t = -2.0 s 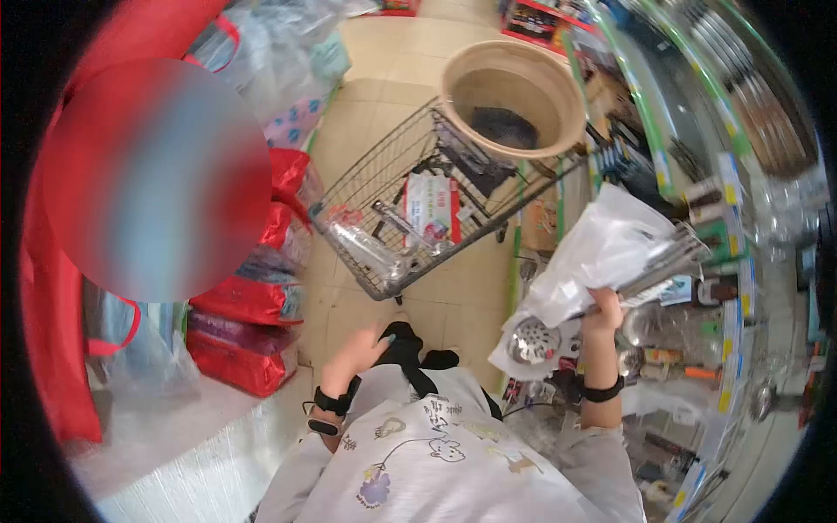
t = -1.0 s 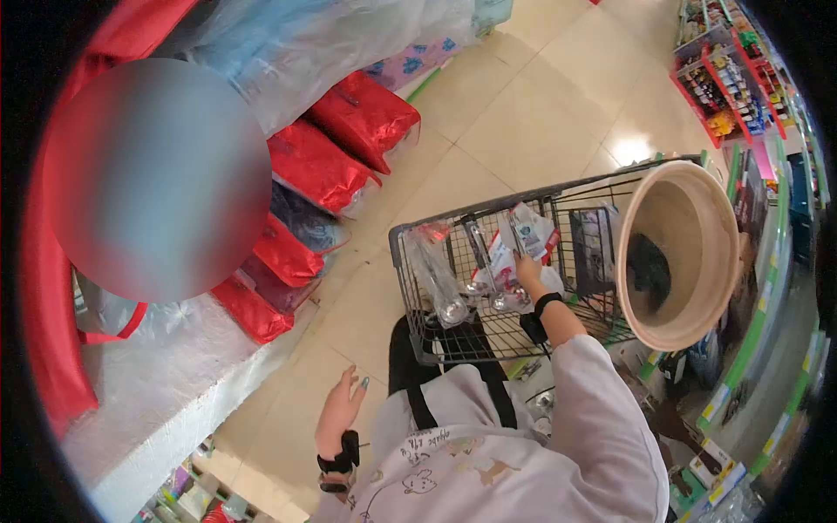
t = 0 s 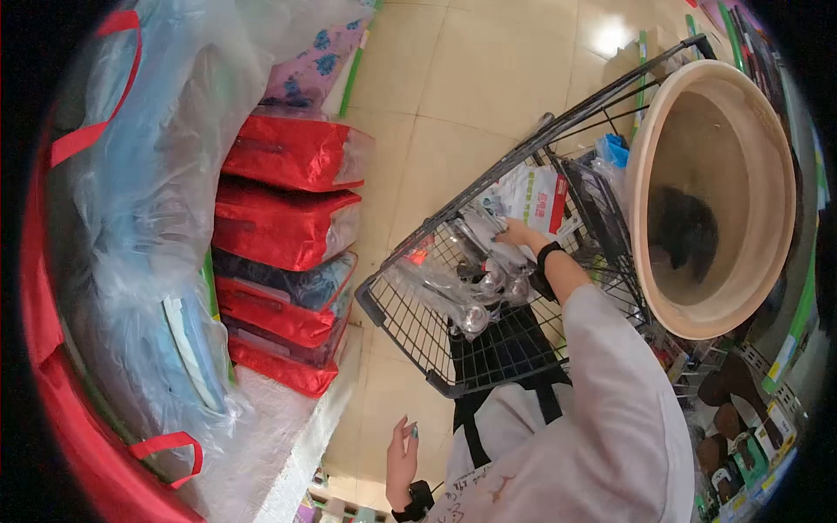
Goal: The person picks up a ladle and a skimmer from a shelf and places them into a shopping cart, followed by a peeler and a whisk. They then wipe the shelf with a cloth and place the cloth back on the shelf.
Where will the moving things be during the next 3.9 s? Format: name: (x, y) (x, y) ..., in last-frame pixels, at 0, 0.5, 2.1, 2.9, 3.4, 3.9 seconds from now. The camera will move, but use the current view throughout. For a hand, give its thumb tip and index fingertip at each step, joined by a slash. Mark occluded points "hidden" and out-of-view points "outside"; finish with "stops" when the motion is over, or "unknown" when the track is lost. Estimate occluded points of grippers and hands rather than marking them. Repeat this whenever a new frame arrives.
left hand: (415, 434)/(406, 419) (427, 435)/(418, 419) (529, 464)/(554, 454) (574, 494)/(590, 475) (578, 505)/(594, 485) (575, 485)/(592, 467)
right hand: (494, 238)/(498, 224) (484, 243)/(494, 225) outside unknown

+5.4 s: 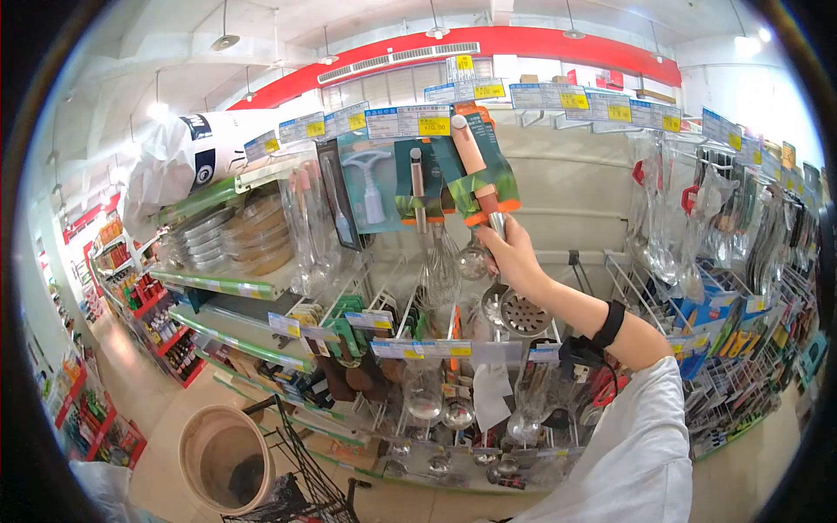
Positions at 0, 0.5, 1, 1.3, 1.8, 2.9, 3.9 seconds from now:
bunch of pink-handled skimmers on teal cards: hidden hidden hidden (465, 271) (291, 435) outside outside

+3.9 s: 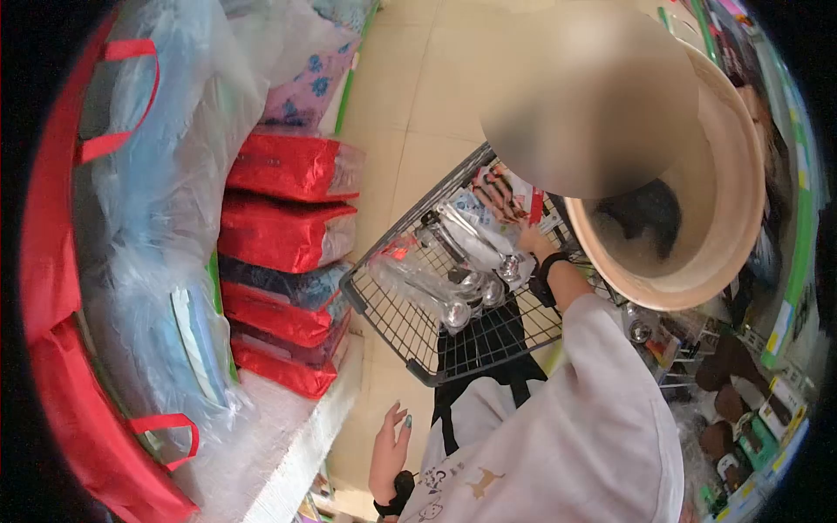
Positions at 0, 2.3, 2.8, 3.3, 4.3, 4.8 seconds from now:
bunch of pink-handled skimmers on teal cards: hidden hidden hidden hidden (638, 521) (478, 377)

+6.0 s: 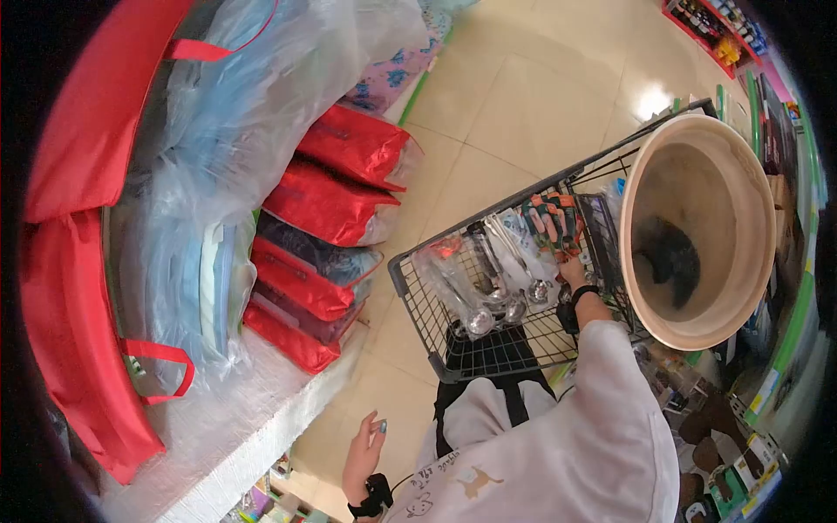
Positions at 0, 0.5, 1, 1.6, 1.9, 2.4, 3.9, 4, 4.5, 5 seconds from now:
left hand: (383, 431)/(375, 414) (386, 418)/(378, 400) (396, 422)/(389, 402) (390, 406)/(385, 385) (370, 388)/(364, 365) (375, 384)/(378, 360) (392, 378)/(393, 348) stops
right hand: (560, 262)/(565, 266) (566, 263)/(571, 262) (565, 275)/(570, 270) (523, 303)/(529, 292) (538, 334)/(541, 319) (527, 402)/(542, 385) (515, 414)/(525, 400) (513, 414)/(523, 400) (509, 412)/(517, 398) (505, 420)/(514, 405)

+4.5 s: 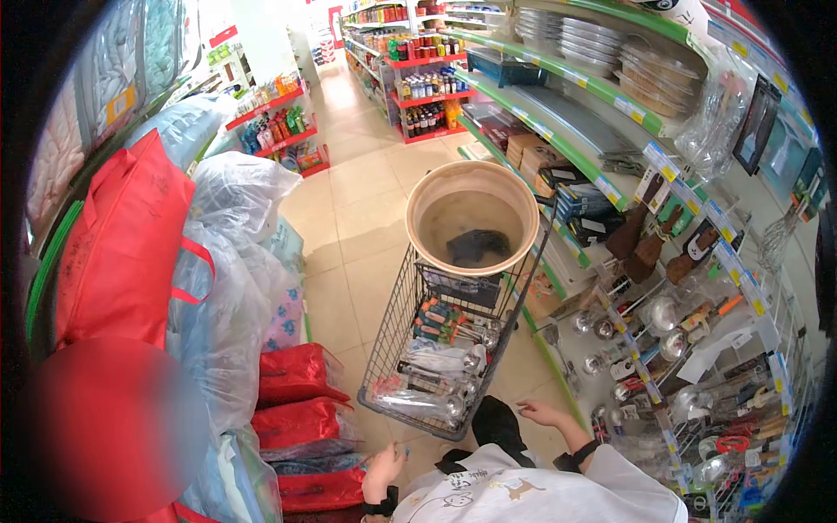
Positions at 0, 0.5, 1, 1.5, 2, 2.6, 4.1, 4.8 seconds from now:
right hand: (521, 414)/(517, 405) (522, 417)/(517, 407) (523, 417)/(519, 407) (521, 418)/(517, 408) (521, 417)/(517, 409) (519, 419)/(515, 409) (520, 423)/(516, 413) (526, 431)/(524, 422)

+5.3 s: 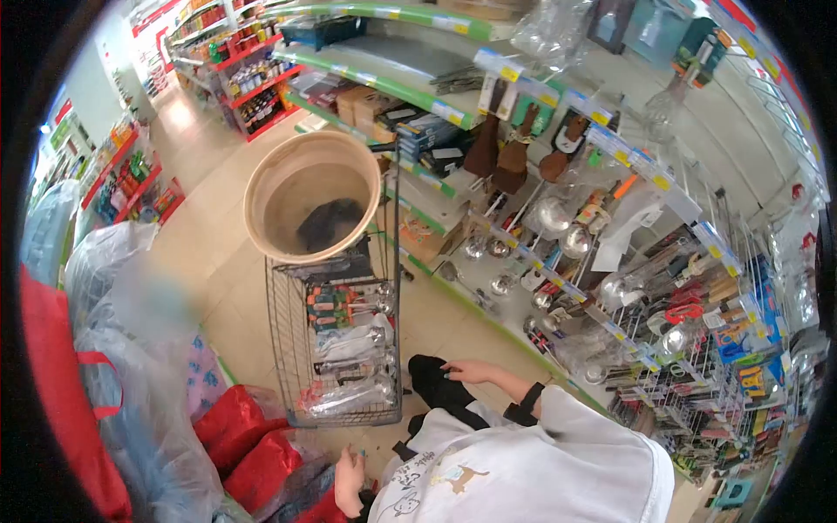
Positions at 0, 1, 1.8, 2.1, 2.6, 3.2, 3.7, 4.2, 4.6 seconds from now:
dark cleaning cloth: (330, 225) (329, 224) (327, 197) (319, 191) (315, 186) (311, 168) (319, 172) (309, 185) (310, 184)
left hand: (363, 455)/(350, 445) (296, 305)/(278, 293) (307, 175)/(305, 175) (299, 159)/(297, 157) (286, 157)/(285, 164) (311, 168)/(283, 158) (300, 172)/(288, 164) (304, 183)/(286, 168) (331, 177)/(298, 165)
right hand: (449, 376)/(441, 367) (331, 239)/(332, 237) (329, 172)/(320, 163) (328, 175)/(322, 167) (325, 152)/(317, 151) (317, 136)/(302, 130) (345, 150)/(328, 135) (321, 174)/(311, 166) (317, 168)/(303, 164)

